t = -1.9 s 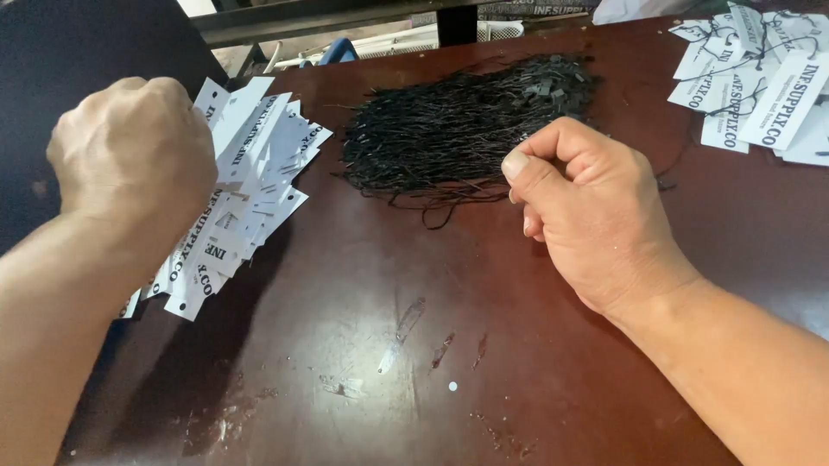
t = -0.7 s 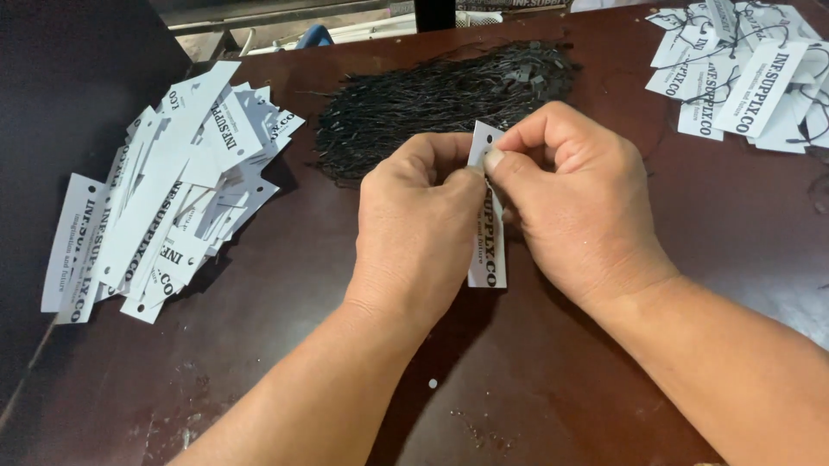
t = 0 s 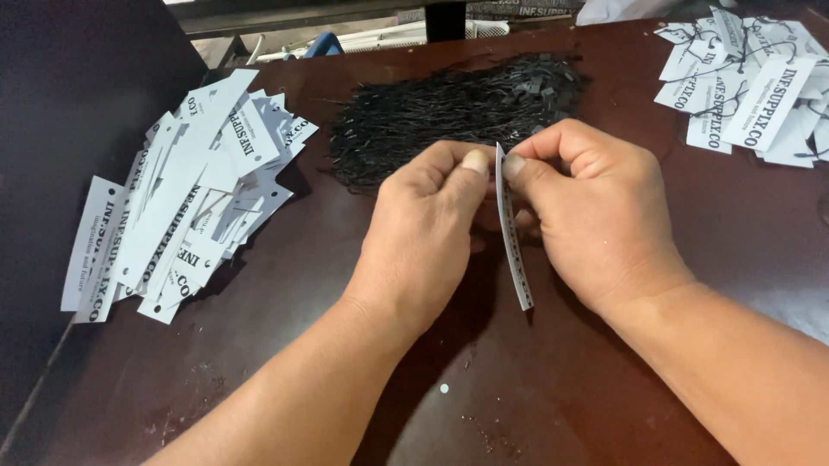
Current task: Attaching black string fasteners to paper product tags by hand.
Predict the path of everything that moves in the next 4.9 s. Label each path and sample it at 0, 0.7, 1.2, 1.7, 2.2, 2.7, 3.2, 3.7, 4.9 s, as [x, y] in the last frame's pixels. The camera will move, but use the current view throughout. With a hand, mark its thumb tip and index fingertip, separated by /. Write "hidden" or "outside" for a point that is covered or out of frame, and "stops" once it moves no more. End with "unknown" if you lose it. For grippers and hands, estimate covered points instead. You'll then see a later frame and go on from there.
white paper product tag: [512, 230] [588, 264] [580, 279] [588, 253] [574, 242] [557, 226] [554, 241] [569, 295] [614, 161]
black string fastener: hidden hidden [498, 180] [555, 175] [604, 172] [548, 167] [555, 172] [521, 175] [626, 85]
left hand: [489, 168]/[504, 180] [516, 171]/[507, 198] [434, 150]/[446, 162] [601, 196]/[540, 178] [551, 245]/[573, 178] [538, 221]/[557, 180] [497, 159]/[501, 200] [457, 150]/[454, 173] [592, 227]/[578, 218]
right hand: [511, 166]/[510, 180] [537, 190]/[545, 234] [581, 209]/[545, 203] [586, 155]/[577, 158] [644, 116]/[632, 127] [682, 126]/[630, 106] [619, 158]/[605, 176] [556, 236]/[555, 215] [637, 173]/[661, 105]

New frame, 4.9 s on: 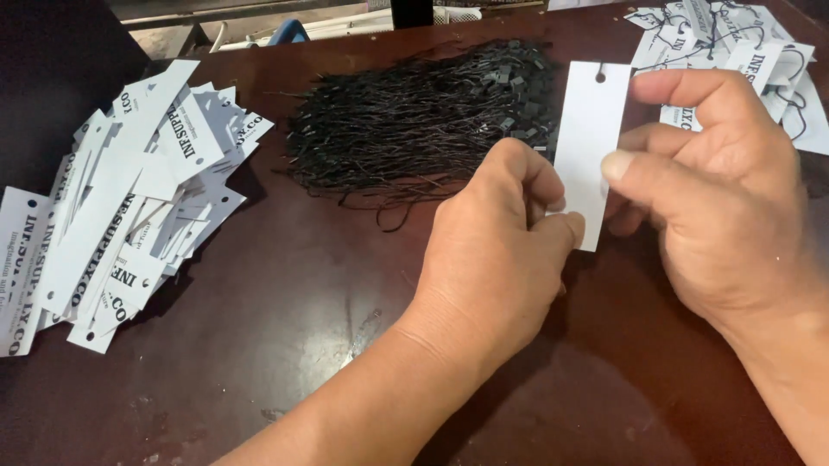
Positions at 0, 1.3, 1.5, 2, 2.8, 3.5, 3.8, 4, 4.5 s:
white paper product tag: [589, 155] [714, 89] stops
black string fastener: [600, 71] [671, 62] stops
left hand: [567, 226]/[553, 217] [571, 229]/[555, 241] [572, 229]/[555, 242] [474, 158]/[471, 179] [448, 198]/[454, 205] [454, 201]/[459, 206] [457, 204]/[460, 209] stops

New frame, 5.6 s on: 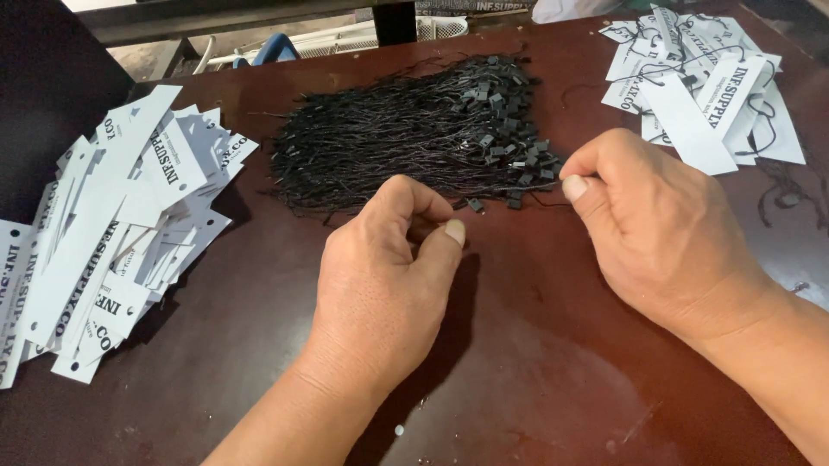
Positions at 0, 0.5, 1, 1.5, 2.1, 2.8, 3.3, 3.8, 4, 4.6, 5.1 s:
black string fastener: [551, 188] [542, 193] [576, 172] [598, 126] [580, 168] [584, 156] [581, 157] [540, 225] [533, 236] [463, 242] [473, 224]
left hand: [448, 230]/[447, 234] [457, 234]/[457, 239] [569, 190]/[577, 180] [474, 141]/[479, 154] [415, 191]/[429, 202] [402, 188]/[407, 206] [418, 184]/[414, 198] [447, 185]/[412, 213] [469, 202]/[447, 221] [462, 205]/[447, 150] [462, 209]/[464, 193]
right hand: [581, 182]/[581, 182] [577, 190]/[569, 189] [599, 170]/[600, 157] [705, 129]/[712, 105] [690, 132]/[684, 113] [669, 133]/[673, 122] [678, 130]/[686, 114] [657, 164]/[632, 160] [608, 165]/[600, 142] [463, 249]/[450, 223] [470, 229]/[472, 233]

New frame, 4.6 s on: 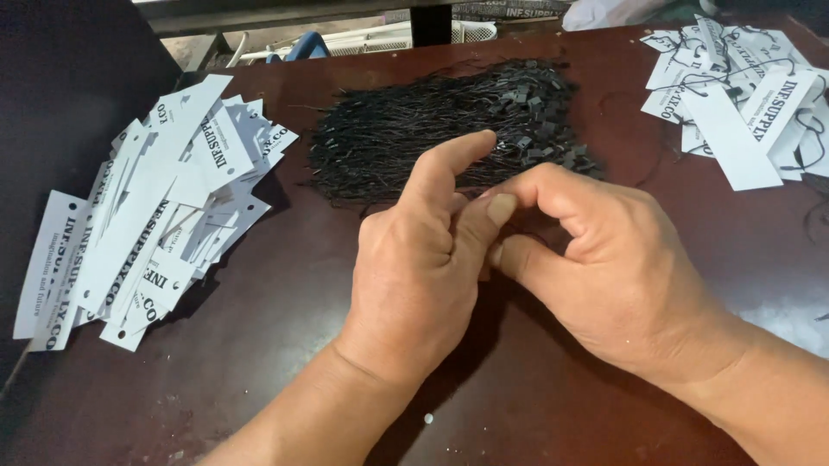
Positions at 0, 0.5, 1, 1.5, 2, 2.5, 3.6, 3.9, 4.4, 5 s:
white paper product tag: hidden hidden hidden hidden [201, 97] [240, 130] [498, 201] [486, 281] [493, 280] [559, 289]
black string fastener: [497, 237] [509, 220] [501, 218] [449, 255] [447, 257] [444, 257] [503, 207] [505, 201] [510, 205] hidden
left hand: [501, 200]/[487, 146] [500, 204]/[502, 189] [489, 199]/[473, 229] [285, 135]/[276, 104] [188, 144]/[172, 153] [219, 189]/[209, 184] [478, 209]/[484, 178] [512, 208]/[496, 202] [490, 226]/[509, 204] [502, 209]/[507, 211]
right hand: [496, 245]/[485, 218] [504, 226]/[506, 229] [504, 216]/[509, 227] [521, 214]/[520, 220] [515, 215]/[517, 223] [515, 216]/[518, 223] [519, 228]/[515, 229] [513, 209]/[513, 216] [526, 209]/[528, 220] [508, 199]/[504, 222]

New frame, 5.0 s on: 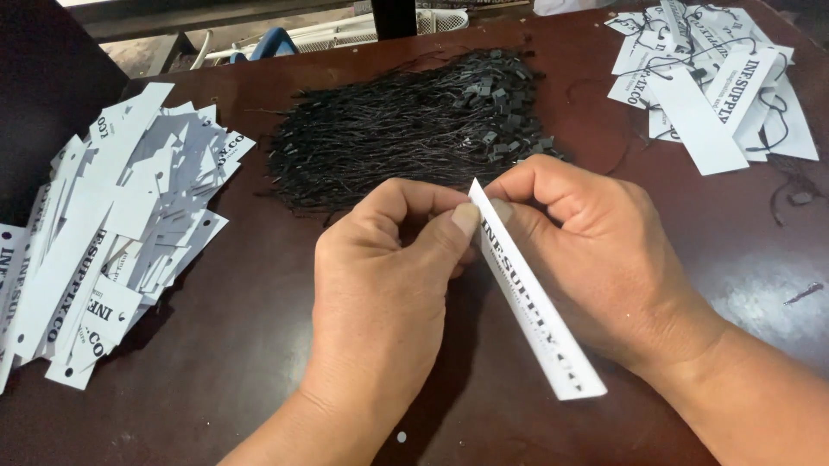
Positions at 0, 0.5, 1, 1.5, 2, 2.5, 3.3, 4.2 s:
white paper product tag: [531, 295] [566, 290] [520, 250] [559, 229] [616, 191] [718, 127] [762, 91] [764, 91]
black string fastener: hidden hidden [439, 178] [381, 161] [566, 117] [662, 94] [686, 106] [697, 98]
left hand: [467, 214]/[473, 216] [465, 216]/[461, 237] [360, 167]/[368, 192] [193, 167]/[212, 173] [268, 179]/[273, 200] [412, 228]/[401, 244] [414, 239]/[406, 259] [393, 224]/[389, 250]
right hand: [474, 203]/[472, 227] [526, 181]/[479, 239] [517, 192]/[503, 186] [556, 174]/[556, 173] [612, 162]/[609, 123] [717, 127]/[745, 95] [758, 113]/[764, 78] [615, 169]/[588, 159]

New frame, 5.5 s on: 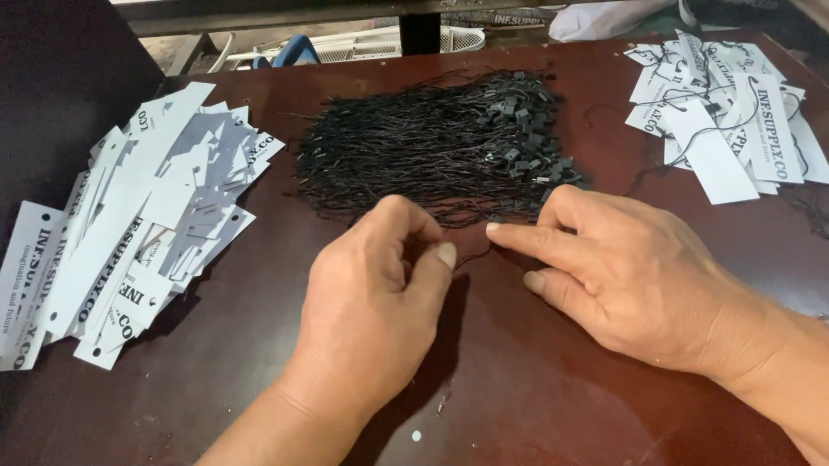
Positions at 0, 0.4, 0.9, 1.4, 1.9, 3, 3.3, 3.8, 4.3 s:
black string fastener: [471, 258] [502, 290] [536, 262] [530, 216] [523, 196] [467, 245] [469, 261] [461, 249] [467, 262]
left hand: [439, 252]/[433, 255] [466, 276]/[463, 264] [535, 275]/[525, 196] [443, 240]/[431, 264] [381, 211]/[372, 225] [478, 255]/[469, 247] [465, 246]/[437, 245] [458, 245]/[447, 246] [463, 242]/[456, 226]
right hand: [529, 278]/[496, 232] [526, 267]/[538, 266] [535, 258]/[548, 259] [626, 186]/[614, 181] [649, 172]/[635, 177] [485, 241]/[465, 213] [476, 263]/[457, 251] [470, 254]/[465, 247] [467, 256]/[476, 265]

